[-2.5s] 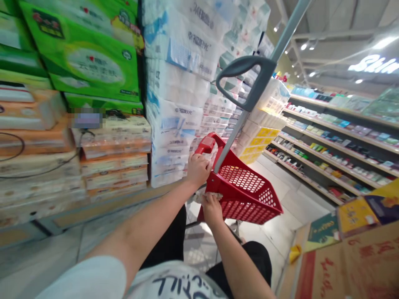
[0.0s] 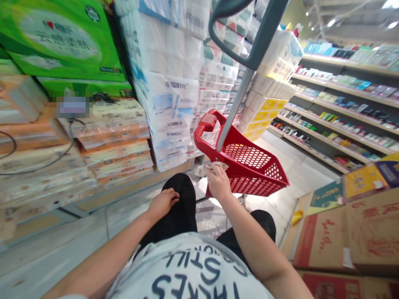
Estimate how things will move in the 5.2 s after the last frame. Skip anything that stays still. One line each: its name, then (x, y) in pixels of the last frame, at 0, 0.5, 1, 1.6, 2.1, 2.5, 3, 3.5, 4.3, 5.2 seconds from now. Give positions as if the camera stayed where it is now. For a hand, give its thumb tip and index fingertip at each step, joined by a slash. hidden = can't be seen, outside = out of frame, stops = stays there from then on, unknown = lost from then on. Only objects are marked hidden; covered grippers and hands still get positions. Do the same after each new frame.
crumpled beige cleaning cloth: (210, 169) (211, 169) (212, 173) (214, 163) (225, 156) (226, 158) (236, 164) (235, 163) (233, 165) (237, 166)
left hand: (178, 199)/(179, 199) (136, 183)/(137, 187) (216, 139)/(212, 144) (215, 140)/(211, 146) stops
right hand: (210, 176)/(203, 168) (210, 177)/(205, 169) (212, 181)/(206, 175) (219, 172)/(213, 165) (231, 161)/(228, 151) (231, 163)/(230, 154) (237, 167)/(236, 158) (238, 168)/(236, 160) (236, 167)/(234, 156) (241, 170)/(238, 160)

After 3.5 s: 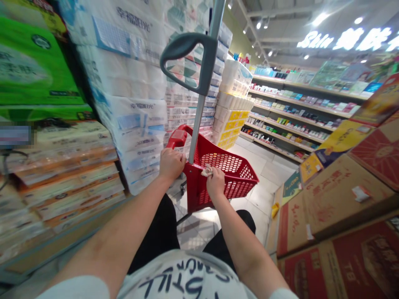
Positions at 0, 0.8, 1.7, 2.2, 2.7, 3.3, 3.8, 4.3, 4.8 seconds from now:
crumpled beige cleaning cloth: (208, 171) (205, 173) (211, 173) (213, 174) (227, 182) (195, 172) (196, 187) (191, 194) (199, 182)
right hand: (211, 175)/(208, 168) (209, 175)/(205, 165) (214, 177)/(211, 168) (219, 178)/(215, 170) (233, 183)/(228, 176) (205, 178)/(199, 171) (201, 186)/(196, 183) (194, 195)/(189, 194) (205, 184)/(202, 183)

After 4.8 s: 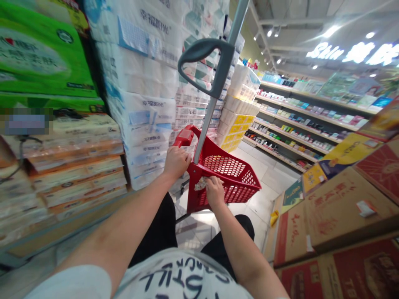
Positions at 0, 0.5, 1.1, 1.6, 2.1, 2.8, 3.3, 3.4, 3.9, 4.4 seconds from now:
crumpled beige cleaning cloth: (202, 183) (204, 191) (205, 180) (213, 188) (215, 187) (200, 191) (196, 184) (198, 176) (193, 177) (212, 173)
right hand: (208, 185)/(204, 183) (209, 188)/(207, 189) (211, 182)/(210, 178) (218, 189)/(214, 184) (220, 190)/(217, 186) (205, 192)/(201, 188) (205, 185)/(199, 179) (205, 182)/(200, 175) (196, 181)/(191, 177) (215, 176)/(213, 168)

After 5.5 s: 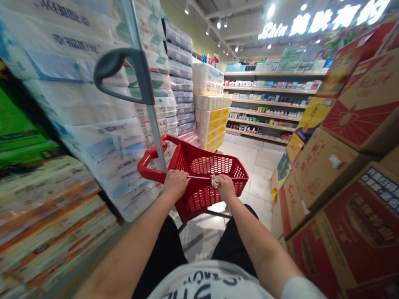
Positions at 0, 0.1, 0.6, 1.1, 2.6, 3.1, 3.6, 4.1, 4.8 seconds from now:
crumpled beige cleaning cloth: (215, 180) (225, 180) (211, 184) (214, 186) (232, 188) (229, 189) (218, 191) (215, 192) (207, 195)
right hand: (219, 183)/(214, 179) (228, 180)/(224, 178) (215, 188)/(210, 182) (219, 186)/(215, 182) (234, 186)/(230, 182) (231, 192)/(232, 180) (219, 193)/(216, 189) (219, 191)/(218, 193) (205, 208)/(202, 196)

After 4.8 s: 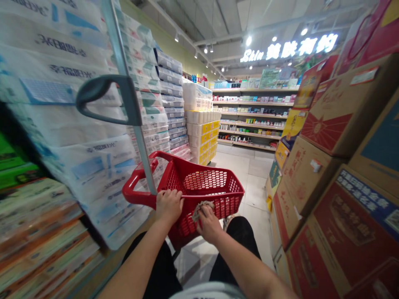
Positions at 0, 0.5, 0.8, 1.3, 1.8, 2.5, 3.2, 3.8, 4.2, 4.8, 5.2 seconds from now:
crumpled beige cleaning cloth: (201, 209) (195, 210) (191, 209) (190, 210) (190, 210) (201, 215) (203, 208) (188, 213) (188, 217) (188, 216) (195, 213)
right hand: (200, 224)/(197, 211) (202, 210)/(196, 205) (196, 216)/(190, 212) (197, 213)/(190, 213) (199, 211)/(194, 212) (209, 212)/(204, 214) (211, 209)/(205, 210) (196, 214)/(187, 212) (194, 218)/(185, 216) (198, 219)/(191, 215) (205, 214)/(198, 212)

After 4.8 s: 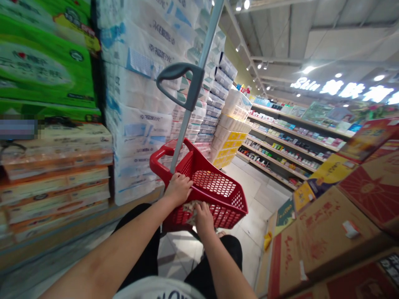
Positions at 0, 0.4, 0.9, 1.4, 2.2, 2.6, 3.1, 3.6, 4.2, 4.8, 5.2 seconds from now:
crumpled beige cleaning cloth: (191, 209) (198, 210) (203, 212) (205, 216) (214, 219) (218, 216) (212, 209) (200, 207) (188, 209) (190, 206) (198, 193)
right hand: (199, 217)/(194, 210) (207, 216)/(201, 210) (212, 217)/(206, 209) (213, 220)/(207, 212) (219, 219)/(217, 216) (222, 217)/(220, 214) (216, 214)/(215, 208) (203, 212)/(200, 205) (194, 215)/(188, 207) (196, 208)/(190, 204) (200, 199)/(200, 188)

